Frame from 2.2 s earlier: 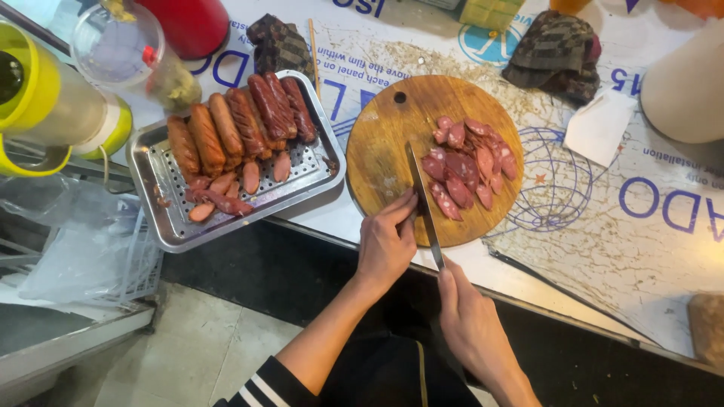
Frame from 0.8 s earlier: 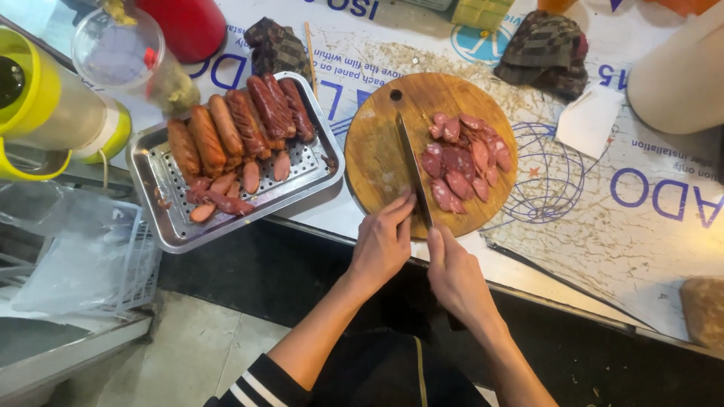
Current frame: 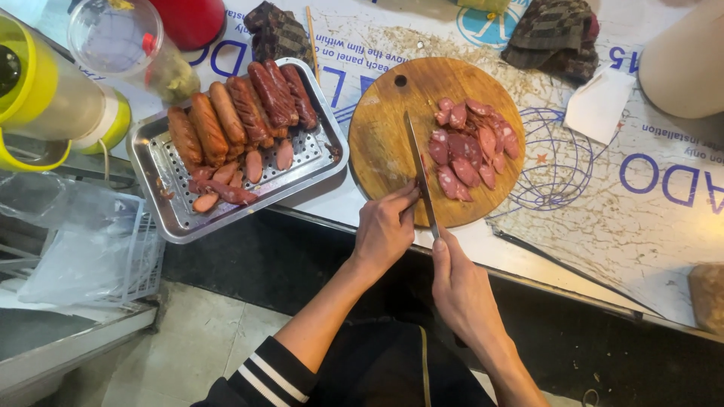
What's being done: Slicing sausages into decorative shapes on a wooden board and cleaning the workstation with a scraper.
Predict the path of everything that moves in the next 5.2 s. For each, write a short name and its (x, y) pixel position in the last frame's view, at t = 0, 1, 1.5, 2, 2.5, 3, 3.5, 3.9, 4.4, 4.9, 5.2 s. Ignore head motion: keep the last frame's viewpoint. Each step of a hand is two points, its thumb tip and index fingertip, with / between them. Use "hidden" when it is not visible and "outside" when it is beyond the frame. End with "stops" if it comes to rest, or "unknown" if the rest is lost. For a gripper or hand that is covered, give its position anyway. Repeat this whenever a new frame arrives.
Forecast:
wooden-handled cleaver knife: (425, 192) (485, 168) (473, 212) (447, 183) (414, 194) (434, 193) (440, 195) (436, 194) (446, 199) stops
large pile of sausage slices: (472, 147) (480, 147) (486, 148) (479, 146) stops
small bunch of sausage slices: (223, 184) (223, 184) (223, 184) (239, 179) (274, 162) (313, 148) (313, 148) (313, 148) (326, 158) (326, 155) (310, 156)
left hand: (410, 207)/(422, 189) (445, 176)/(452, 162) (468, 133)/(462, 126) (232, 189)/(190, 175) (286, 171)/(277, 173) (264, 165)/(251, 167) (257, 164)/(245, 180) (240, 176)/(239, 174) (335, 151)/(322, 158) (330, 139)/(334, 142) (334, 143)/(343, 140)
right hand: (440, 245)/(432, 226) (494, 214)/(485, 194) (490, 248)/(488, 216) (471, 234)/(466, 210) (437, 248)/(435, 220) (456, 250)/(452, 223) (463, 252)/(460, 225) (459, 252)/(457, 226) (468, 257)/(464, 228) stops

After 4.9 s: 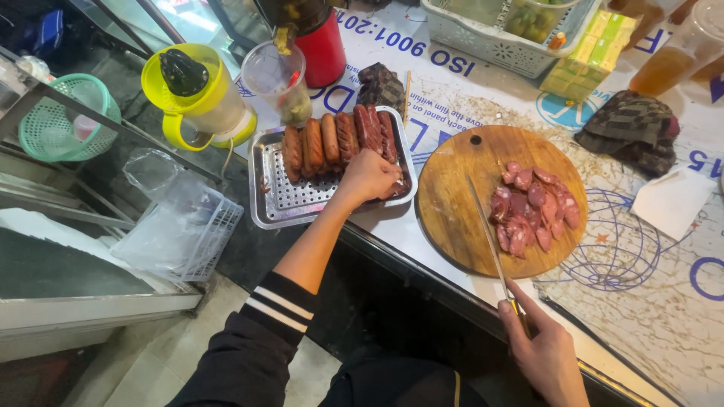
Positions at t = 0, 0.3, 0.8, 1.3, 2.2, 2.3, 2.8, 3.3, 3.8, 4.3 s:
wooden-handled cleaver knife: (494, 249) (494, 250) (530, 253) (595, 257) (587, 254) (583, 254) (540, 251) (466, 207) (341, 176) (340, 171)
large pile of sausage slices: (532, 208) (532, 208) (532, 208) (531, 208) (530, 217) (534, 216) (519, 206) (423, 162) (306, 182) (309, 186)
small sausage scrap: hidden (407, 170) (473, 165) (504, 149) stops
left hand: (398, 172)/(400, 176) (402, 175)/(409, 175) (465, 165)/(470, 164) (510, 162)/(500, 158) (552, 196)/(517, 168) (572, 212)/(527, 170) (546, 204)/(529, 175) (425, 158)/(401, 136) (277, 180)/(258, 181) (263, 199)/(242, 194)
right hand: (504, 306)/(506, 281) (505, 308)/(506, 284) (535, 317)/(538, 292) (592, 303)/(598, 284) (614, 289)/(605, 313) (610, 288)/(601, 314) (558, 273)/(549, 292) (489, 216)/(490, 238) (366, 172)/(382, 185) (378, 176)/(365, 171)

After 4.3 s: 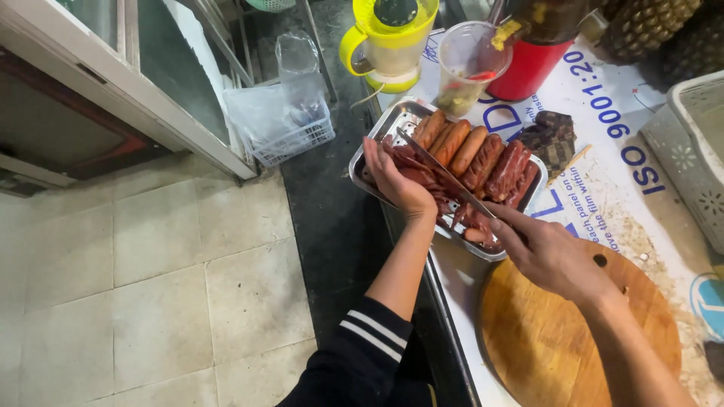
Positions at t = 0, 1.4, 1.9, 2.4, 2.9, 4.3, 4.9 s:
wooden-handled cleaver knife: (462, 190) (536, 197) (535, 205) (558, 270) (563, 280) (552, 271) (537, 263)
dark red scored sausage: (503, 170) (503, 170) (503, 170) (491, 170) (434, 123) (417, 105) (410, 119)
left hand: (379, 159)/(363, 140) (429, 151)/(431, 141) (416, 129)/(411, 135) (476, 205)/(522, 149) (433, 152)/(459, 95) (414, 139)/(431, 83) (377, 149)/(407, 120)
right hand: (494, 225)/(481, 208) (554, 244)/(536, 226) (534, 260)/(519, 251) (540, 320)/(522, 315) (553, 328)/(539, 322) (541, 323)/(517, 321) (530, 312)/(520, 299)

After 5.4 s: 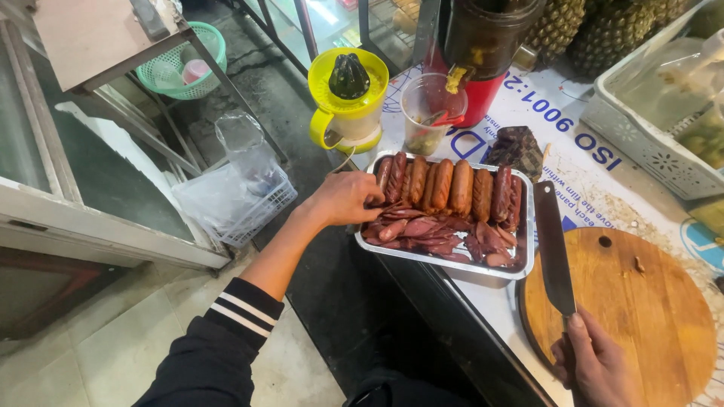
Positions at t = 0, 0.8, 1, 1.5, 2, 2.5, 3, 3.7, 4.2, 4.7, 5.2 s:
wooden-handled cleaver knife: (555, 266) (532, 263) (534, 265) (529, 265) (542, 268) (541, 267) (541, 266) (587, 279) (585, 281) (560, 267) (595, 287)
dark red scored sausage: (502, 193) (502, 193) (502, 193) (502, 193) (502, 193) (502, 193) (502, 193) (503, 193) (479, 179) (397, 183) (399, 184)
left hand: (379, 210)/(382, 199) (377, 207)/(375, 210) (377, 207)/(374, 210) (380, 203)/(380, 205) (375, 214)/(378, 208) (402, 197)/(398, 199) (401, 156)/(401, 150) (499, 221)/(517, 164) (475, 216)/(497, 150) (388, 209)/(410, 143) (445, 219)/(475, 158)
right hand: (572, 314)/(554, 303) (550, 318)/(532, 311) (551, 319)/(535, 308) (548, 317)/(531, 314) (559, 319)/(539, 308) (557, 320)/(538, 313) (558, 320)/(539, 308) (599, 335)/(573, 328) (598, 335)/(574, 337) (577, 321)/(555, 324) (606, 343)/(579, 345)

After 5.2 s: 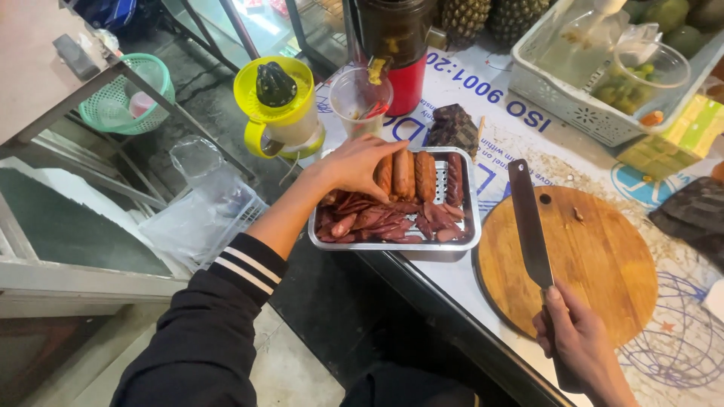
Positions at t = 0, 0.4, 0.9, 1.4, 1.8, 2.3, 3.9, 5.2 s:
wooden-handled cleaver knife: (533, 240) (588, 273) (617, 268) (330, 177) (62, 137) (67, 31) (49, 15) (143, 67)
orange-brown sausage: (384, 175) (481, 225) (524, 252) hidden hidden hidden hidden hidden
left hand: (390, 204)/(408, 140) (479, 254)/(509, 187) (549, 259)/(548, 223) (214, 194)/(229, 197) (3, 190)/(5, 191) (48, 50)/(40, 35) (53, 15)/(48, 10) (85, 40)/(114, 43)
right hand: (548, 289)/(528, 297) (591, 317)/(574, 327) (630, 322)/(604, 366) (360, 236)/(358, 230) (90, 162)/(89, 168) (87, 43)/(103, 54) (70, 20)/(80, 25) (200, 76)/(190, 72)

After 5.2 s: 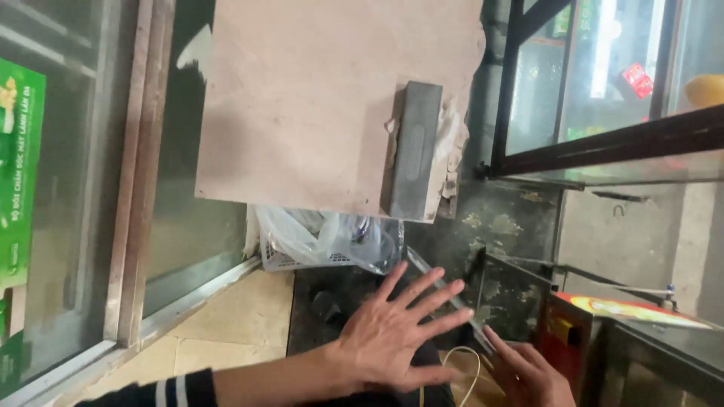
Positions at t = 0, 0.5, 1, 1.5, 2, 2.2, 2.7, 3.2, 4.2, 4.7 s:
wooden-handled cleaver knife: (455, 303) (444, 4) (462, 327) outside outside outside outside outside outside hidden
left hand: (454, 379)/(474, 307) (462, 17)/outside (454, 398)/(474, 320) outside (645, 276)/(629, 266) outside outside outside outside outside
right hand: (493, 367)/(488, 329) (467, 49)/(484, 75) (487, 379)/(482, 352) (486, 16)/(492, 44) (683, 381)/(635, 390) outside outside outside outside unknown

